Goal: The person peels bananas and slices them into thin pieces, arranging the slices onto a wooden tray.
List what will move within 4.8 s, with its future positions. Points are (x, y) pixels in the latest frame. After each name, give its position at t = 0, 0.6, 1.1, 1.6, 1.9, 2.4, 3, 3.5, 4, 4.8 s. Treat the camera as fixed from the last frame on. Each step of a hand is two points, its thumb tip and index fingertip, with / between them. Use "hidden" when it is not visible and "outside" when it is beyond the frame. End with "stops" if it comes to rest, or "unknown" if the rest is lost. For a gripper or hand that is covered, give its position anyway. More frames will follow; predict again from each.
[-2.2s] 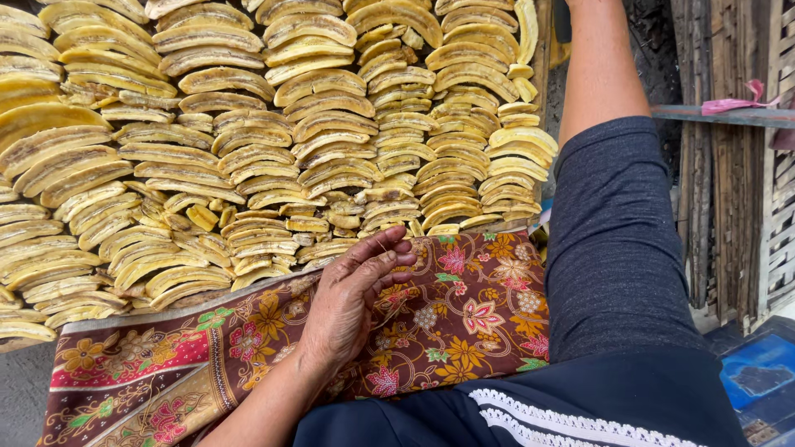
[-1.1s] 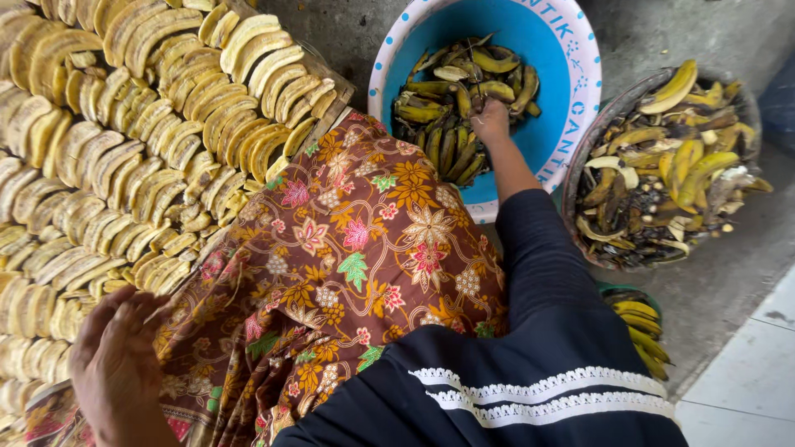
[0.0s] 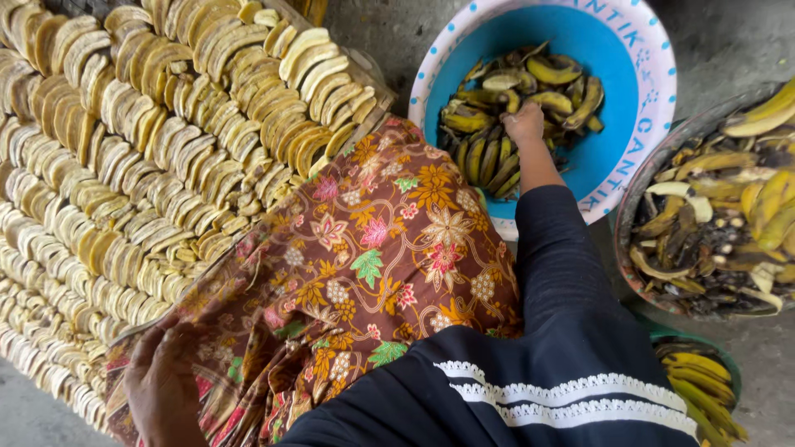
black-handled knife: (503, 160) (444, 295) (231, 403) (205, 409) (197, 412) (245, 373) (316, 316) (244, 349) (198, 366) (204, 361)
small ripe banana: hidden (381, 283) (279, 361) (261, 363) (229, 396) (225, 375) (97, 425) (183, 383) (190, 380) (189, 364)
left hand: (175, 328)/(176, 312) (353, 305)/(350, 254) (288, 358)/(288, 339) (266, 368)/(260, 356) (259, 385)/(247, 372) (236, 373)/(214, 361) (81, 440)/(70, 423) (149, 395)/(149, 352) (155, 390)/(163, 335) (223, 377)/(173, 349)
right hand: (497, 106)/(518, 111) (424, 307)/(420, 268) (267, 419)/(247, 375) (232, 417)/(203, 393) (217, 422)/(203, 399) (226, 389)/(216, 374) (315, 320)/(332, 319) (242, 372)/(250, 346) (203, 383)/(199, 373) (197, 372)/(200, 353)

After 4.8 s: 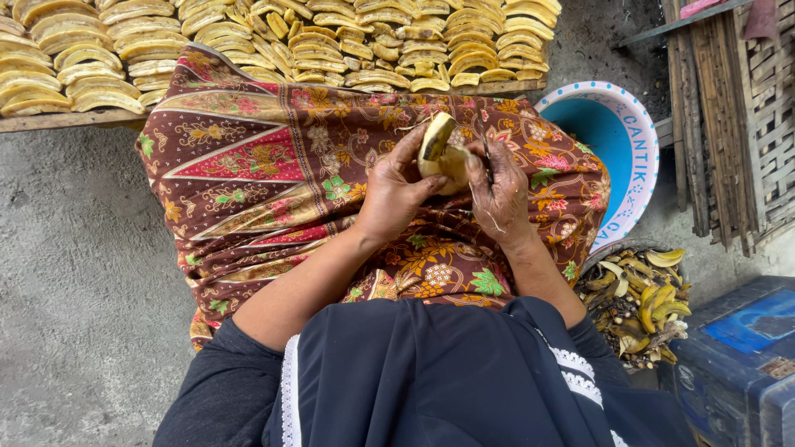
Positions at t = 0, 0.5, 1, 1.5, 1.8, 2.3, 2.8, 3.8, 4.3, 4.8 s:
black-handled knife: (486, 155) (481, 143) (514, 123) (465, 165) (500, 156) (564, 159) (735, 203) (462, 182) (458, 179) (427, 171)
small ripe banana: (436, 147) (437, 150) (436, 166) (415, 146) (421, 151) (433, 169) (427, 152) (390, 126) (389, 125) (380, 118)
left hand: (444, 180)/(436, 125) (444, 180)/(433, 128) (436, 174)/(444, 134) (417, 138)/(422, 114) (424, 146)/(433, 126) (438, 186)/(452, 132) (432, 148)/(442, 112) (396, 118)/(384, 94) (395, 115)/(387, 94) (386, 109)/(375, 87)
right hand: (468, 158)/(473, 148) (453, 150)/(460, 138) (465, 154)/(464, 147) (440, 175)/(448, 162) (457, 167)/(462, 157) (509, 165)/(516, 153) (685, 181)/(697, 183) (432, 176)/(435, 161) (440, 171)/(447, 169) (424, 177)/(426, 175)

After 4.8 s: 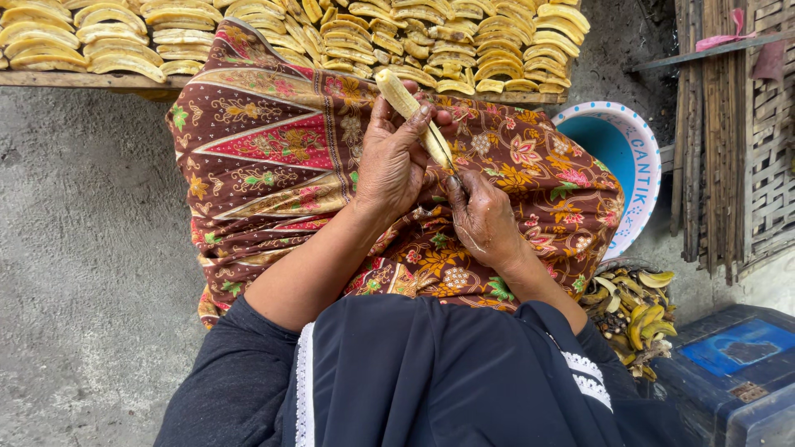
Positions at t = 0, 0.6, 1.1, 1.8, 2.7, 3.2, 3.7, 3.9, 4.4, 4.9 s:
black-handled knife: (453, 176) (453, 165) (445, 146) (448, 155) (449, 148) (460, 132) (516, 91) (544, 131) (548, 104) (553, 77)
small ripe banana: (415, 118) (429, 127) (438, 139) (457, 167) (433, 159) (437, 159) (429, 157) (424, 156) (414, 152) (411, 153)
left hand: (424, 109)/(413, 85) (437, 117)/(429, 94) (404, 95)/(419, 79) (427, 116)/(451, 108) (387, 112)/(434, 119) (444, 141)/(442, 130) (441, 144)/(439, 134) (429, 134)/(427, 129) (415, 128)/(415, 124) (412, 129)/(412, 123)
right hand: (450, 182)/(452, 180) (449, 175)/(450, 168) (448, 174)/(443, 152) (445, 174)/(440, 143) (463, 155)/(469, 145) (477, 135)/(482, 109) (525, 114)/(529, 100) (534, 128)/(541, 126) (512, 138)/(516, 130) (511, 106)/(512, 99)

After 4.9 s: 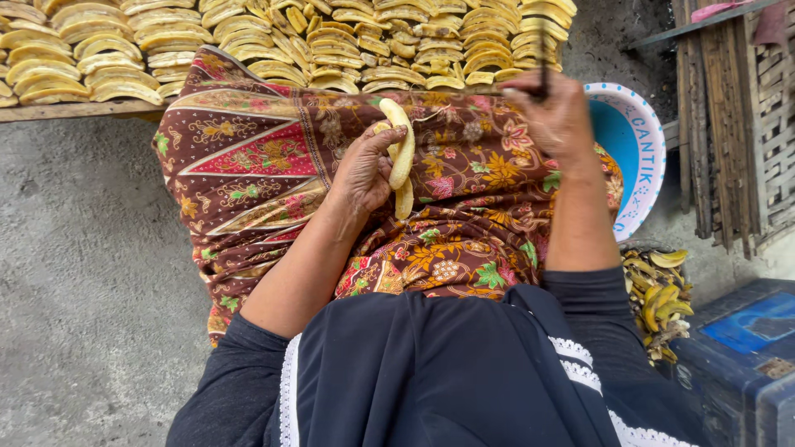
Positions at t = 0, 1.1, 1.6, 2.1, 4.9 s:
black-handled knife: (543, 65) (708, 215) (497, 42) (439, 38) outside
small ripe banana: (401, 154) (406, 158) (401, 125) (411, 29) outside
left hand: (400, 129)/(400, 123) (404, 133)/(403, 127) (392, 97)/(394, 95) outside outside
right hand: (501, 99)/(502, 91) (671, 164)/(683, 172) (498, 60)/(513, 61) (428, 38)/(429, 25) unknown

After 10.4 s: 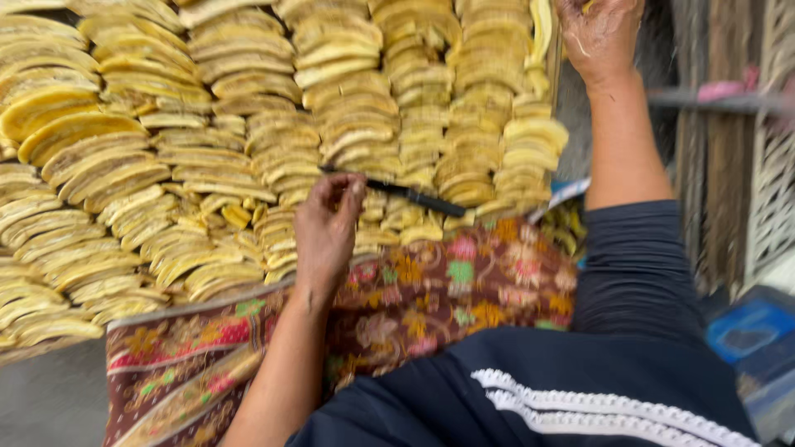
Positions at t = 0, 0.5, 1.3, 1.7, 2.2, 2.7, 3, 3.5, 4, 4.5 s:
black-handled knife: (397, 191) (397, 191) (397, 191) (397, 191) (397, 191) (373, 142) (407, 225) (418, 387) (430, 421) (552, 437)
small ripe banana: hidden hidden hidden hidden (479, 257) (310, 225) (344, 258) (413, 402) (407, 435) outside
left hand: (364, 184)/(361, 181) (350, 214)/(340, 202) (319, 251)/(312, 243) (346, 242)/(337, 234) (482, 258)/(474, 226) (340, 242)/(319, 216) (373, 275)/(352, 239) (412, 403)/(405, 387) (400, 425)/(407, 444) outside/(285, 436)
right hand: (557, 27)/(565, 32) (601, 230)/(603, 221) (533, 222)/(545, 217) (538, 222)/(533, 228) (546, 286)/(540, 264) (405, 175)/(408, 151) (419, 282)/(415, 232) (430, 419)/(452, 378) (440, 445)/(418, 396) outside/(544, 432)

